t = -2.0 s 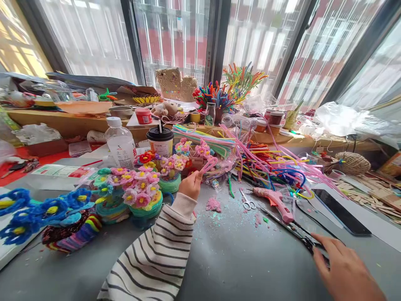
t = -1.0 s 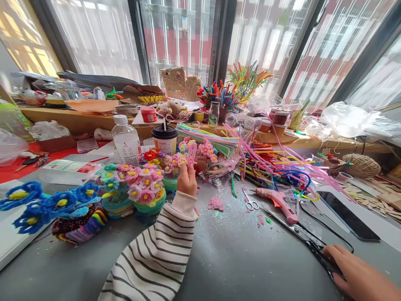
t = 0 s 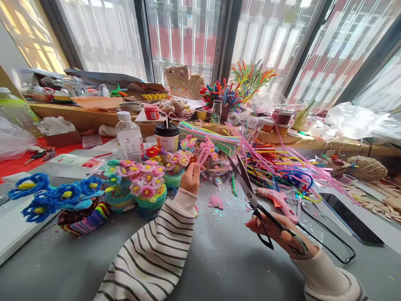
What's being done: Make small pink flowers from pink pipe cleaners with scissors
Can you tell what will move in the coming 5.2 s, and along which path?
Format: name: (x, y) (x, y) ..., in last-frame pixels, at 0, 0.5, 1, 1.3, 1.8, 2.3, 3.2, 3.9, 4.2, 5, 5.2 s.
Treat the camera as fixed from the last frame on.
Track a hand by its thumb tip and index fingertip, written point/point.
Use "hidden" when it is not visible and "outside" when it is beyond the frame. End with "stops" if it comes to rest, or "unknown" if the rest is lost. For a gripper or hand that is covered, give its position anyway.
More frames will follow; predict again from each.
large black-handled scissors: (253, 201) (229, 199) (244, 188) (254, 184) (252, 185) (255, 188) (250, 191) (245, 197) (247, 197) (253, 194) (253, 194)
bunch of short pink pipe cleaner pieces: (196, 158) (204, 163) (228, 174) (234, 174) (232, 174) (236, 179) (228, 175) (223, 178) (223, 177) (229, 179) (230, 179)
right hand: (287, 237)/(258, 222) (266, 227)/(232, 226) (277, 215)/(244, 211) (284, 215)/(250, 206) (283, 225)/(248, 209) (290, 230)/(252, 210) (280, 229)/(246, 216) (271, 237)/(248, 231) (268, 236)/(250, 233) (278, 240)/(251, 228) (271, 235)/(254, 229)

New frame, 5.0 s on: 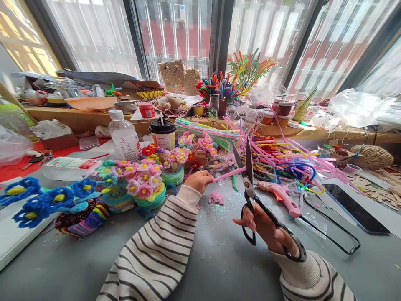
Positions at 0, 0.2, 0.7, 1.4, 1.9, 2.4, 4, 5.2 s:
large black-handled scissors: (249, 189) (250, 189) (251, 189) (267, 202) (273, 215) stops
bunch of short pink pipe cleaner pieces: (229, 174) (230, 174) (229, 171) (209, 154) (210, 155) (217, 165) (195, 178) (190, 174)
left hand: (212, 181)/(213, 183) (212, 180)/(214, 182) (210, 176)/(212, 177) (201, 168)/(201, 167) (206, 171)/(199, 174) (204, 178)/(201, 180) (198, 158)/(200, 172) (189, 162)/(198, 156)
right hand: (279, 235)/(251, 223) (271, 229)/(254, 223) (261, 218)/(260, 230) (268, 218)/(273, 221) (302, 237)/(289, 231) (283, 219)/(280, 217) (244, 161)/(239, 159) (248, 184)/(242, 189)

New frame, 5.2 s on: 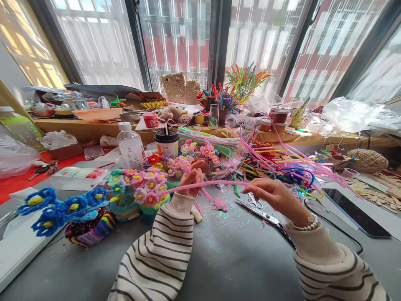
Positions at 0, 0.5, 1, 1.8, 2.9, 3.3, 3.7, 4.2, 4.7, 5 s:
bunch of short pink pipe cleaner pieces: (195, 181) (207, 187) (203, 182) (211, 187) (213, 188) (214, 188) (215, 189) (214, 187) (210, 185) (203, 182)
long pink pipe cleaner: (210, 182) (227, 186) (231, 163) (233, 172) (259, 171) (258, 175) (258, 177) (262, 181) (258, 187) (246, 186)
left hand: (194, 170)/(202, 164) (222, 193)/(226, 190) (218, 182)/(213, 185) (230, 191)/(227, 191) (232, 195)/(229, 196) (232, 196)/(231, 192) (231, 195)/(230, 202) (231, 196)/(232, 194) (228, 188)/(227, 190) (220, 181)/(218, 185)
right hand: (251, 189)/(245, 195) (263, 181)/(256, 180) (248, 180)/(247, 165) (225, 201)/(222, 205) (239, 186)/(238, 188) (241, 186)/(240, 188) (238, 187)/(239, 188) (240, 187)/(240, 192) (240, 189)/(240, 190) (245, 189)/(246, 184)

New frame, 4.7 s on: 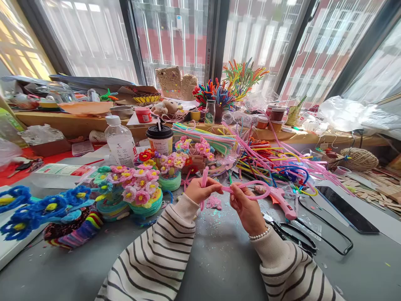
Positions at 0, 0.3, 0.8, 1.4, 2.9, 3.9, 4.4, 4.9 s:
large black-handled scissors: (270, 219) (270, 219) (270, 219) (270, 219) (266, 208) (253, 178) (258, 178) (263, 178)
bunch of short pink pipe cleaner pieces: (204, 183) (197, 180) (192, 176) (190, 174) (183, 170) (189, 173) (200, 180) (204, 183)
long pink pipe cleaner: (253, 185) (240, 184) (229, 178) (227, 178) (219, 154) (226, 164) (232, 166) (239, 172)
left hand: (222, 187)/(221, 188) (214, 179)/(213, 183) (209, 174)/(208, 176) (207, 173)/(205, 173) (200, 168)/(197, 167) (206, 174)/(204, 174) (210, 180)/(213, 175) (214, 186)/(219, 184)
right hand: (235, 187)/(234, 188) (240, 187)/(240, 183) (249, 182)/(246, 179) (251, 182)/(246, 179) (289, 239)/(270, 239) (276, 208)/(252, 210) (280, 209)/(254, 206) (290, 211)/(259, 208)

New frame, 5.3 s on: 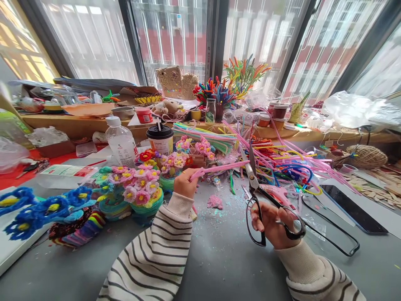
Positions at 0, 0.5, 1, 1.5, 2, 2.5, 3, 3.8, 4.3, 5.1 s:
large black-handled scissors: (253, 181) (253, 180) (259, 179) (261, 179) (258, 181) (260, 180) (259, 181) (271, 221) (280, 229) (280, 229)
bunch of short pink pipe cleaner pieces: (195, 176) (197, 176) (210, 188) (208, 185) (206, 183) (212, 192) (209, 187) (196, 174) (196, 174) (211, 186)
long pink pipe cleaner: (226, 167) (225, 168) (238, 174) (236, 175) (234, 176) (241, 179) (237, 178) (220, 165) (219, 165) (240, 187)
left hand: (198, 175)/(203, 170) (199, 175)/(204, 171) (215, 187)/(221, 186) (212, 185)/(217, 184) (208, 183)/(214, 182) (219, 191)/(223, 193) (214, 187)/(218, 187) (203, 172)/(203, 172) (204, 172)/(204, 172) (218, 189)/(217, 190)
right hand: (280, 210)/(256, 210) (277, 208)/(259, 212) (290, 205)/(264, 208) (286, 203)/(263, 207) (282, 208)/(261, 211) (293, 206)/(265, 207) (280, 210)/(261, 211) (295, 250)/(287, 241) (256, 214)/(260, 215) (230, 188)/(226, 190)

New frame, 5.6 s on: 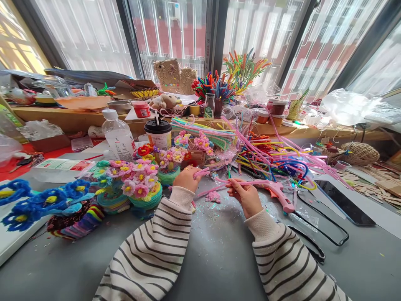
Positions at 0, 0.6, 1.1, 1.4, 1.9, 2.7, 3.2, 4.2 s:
bunch of short pink pipe cleaner pieces: (201, 174) (207, 177) (203, 173) (205, 175) (205, 174) (204, 174) (200, 172) (210, 183)
long pink pipe cleaner: (235, 181) (235, 177) (221, 180) (220, 183) (219, 183) (218, 183) (219, 181) (215, 189)
left hand: (203, 175)/(203, 172) (215, 181)/(213, 186) (216, 179)/(215, 174) (216, 179)/(216, 173) (215, 179)/(215, 179) (214, 179)/(213, 179) (212, 176)/(211, 177) (216, 182)/(212, 185)
right hand: (232, 180)/(229, 181) (241, 176)/(239, 175) (232, 184)/(227, 176) (230, 187)/(223, 179) (225, 189)/(221, 179) (225, 189)/(223, 186) (225, 189)/(225, 182) (218, 197)/(220, 185)

